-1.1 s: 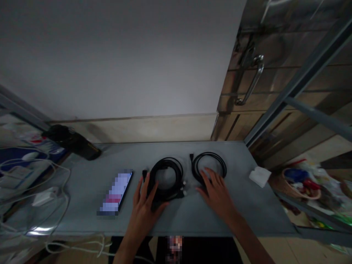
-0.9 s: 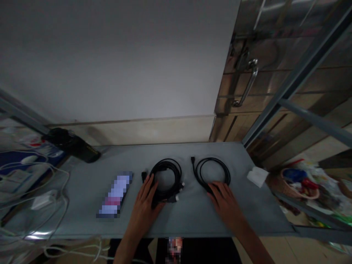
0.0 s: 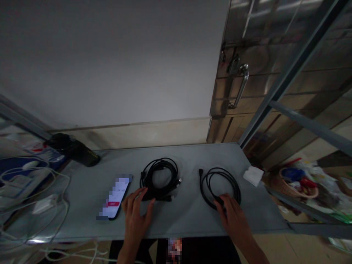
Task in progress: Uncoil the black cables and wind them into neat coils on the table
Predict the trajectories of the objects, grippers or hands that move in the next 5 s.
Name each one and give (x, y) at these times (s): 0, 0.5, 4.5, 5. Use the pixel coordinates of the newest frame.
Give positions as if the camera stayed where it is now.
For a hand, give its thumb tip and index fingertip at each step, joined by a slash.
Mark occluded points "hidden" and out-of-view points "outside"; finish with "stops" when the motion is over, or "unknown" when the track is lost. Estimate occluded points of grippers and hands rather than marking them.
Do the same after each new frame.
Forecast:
thick black cable: (220, 188) (212, 203) (196, 213) (167, 197)
left hand: (152, 198)/(148, 190) (189, 213)/(190, 201) (186, 211)/(186, 203) (158, 186)/(155, 182)
right hand: (216, 203)/(216, 198) (211, 226)/(208, 219) (216, 216)/(212, 224) (178, 177)/(178, 178)

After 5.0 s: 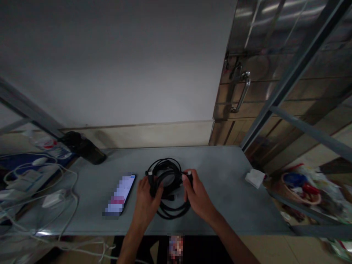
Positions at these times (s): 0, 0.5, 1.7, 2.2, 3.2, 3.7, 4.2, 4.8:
thick black cable: (171, 194) (171, 172) (187, 173) stops
left hand: (163, 183)/(160, 180) (161, 169)/(158, 161) (180, 162)/(181, 158) (179, 160)/(181, 159) (148, 153)/(154, 159) (147, 152)/(153, 159) (145, 150)/(151, 157) (146, 153)/(151, 159)
right hand: (183, 175)/(182, 176) (175, 165)/(177, 161) (190, 164)/(190, 157) (190, 164)/(189, 158) (216, 149)/(215, 162) stops

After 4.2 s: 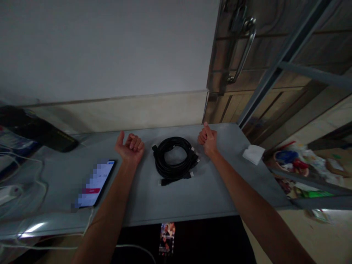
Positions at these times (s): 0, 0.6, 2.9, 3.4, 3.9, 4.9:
left hand: (122, 130)/(129, 137) (123, 134)/(128, 140) (126, 132)/(132, 138) (126, 131)/(132, 139) (136, 131)/(136, 142) (131, 136)/(131, 146)
right hand: (207, 122)/(207, 138) (207, 123)/(208, 139) (165, 247)/(169, 219) unknown

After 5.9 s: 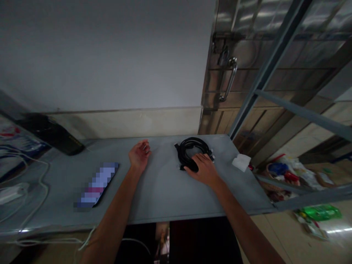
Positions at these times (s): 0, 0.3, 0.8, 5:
thick black cable: (194, 151) (194, 150) (194, 151) (192, 245)
left hand: (143, 143)/(146, 143) (157, 147)/(158, 148) (166, 247)/(168, 231) (24, 208)/(30, 195)

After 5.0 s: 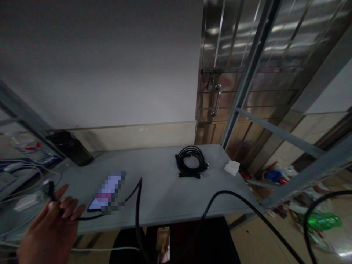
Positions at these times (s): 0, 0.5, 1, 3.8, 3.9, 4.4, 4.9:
thick black cable: (190, 238) (190, 237) (164, 200) (157, 186) (157, 187) (152, 180) (152, 181)
left hand: (62, 201)/(70, 190) (97, 197)/(98, 190) (147, 192)/(154, 192) (164, 200)/(165, 189) (166, 203)/(169, 192) (163, 193)/(159, 181) (157, 190)/(153, 184)

